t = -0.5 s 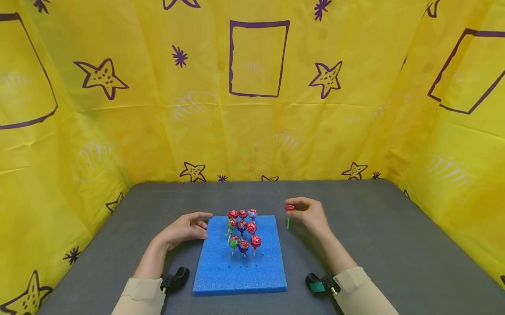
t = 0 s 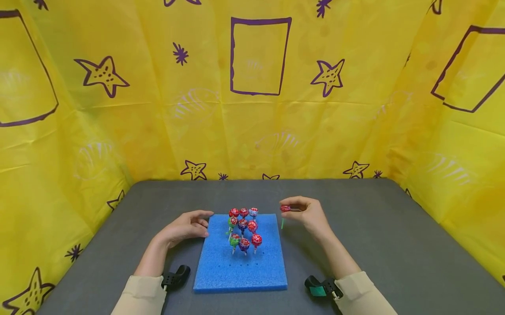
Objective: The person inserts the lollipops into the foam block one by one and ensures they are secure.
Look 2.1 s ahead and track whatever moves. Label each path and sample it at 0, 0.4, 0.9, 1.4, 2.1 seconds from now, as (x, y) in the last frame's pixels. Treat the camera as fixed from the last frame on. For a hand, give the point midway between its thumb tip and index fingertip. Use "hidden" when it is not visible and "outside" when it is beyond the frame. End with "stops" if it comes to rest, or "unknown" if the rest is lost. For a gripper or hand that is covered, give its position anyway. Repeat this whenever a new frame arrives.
red lollipop with green stick: (285, 210) (278, 217) (273, 223) (268, 232) hidden
right hand: (280, 210) (272, 216) (268, 224) (263, 233) unknown

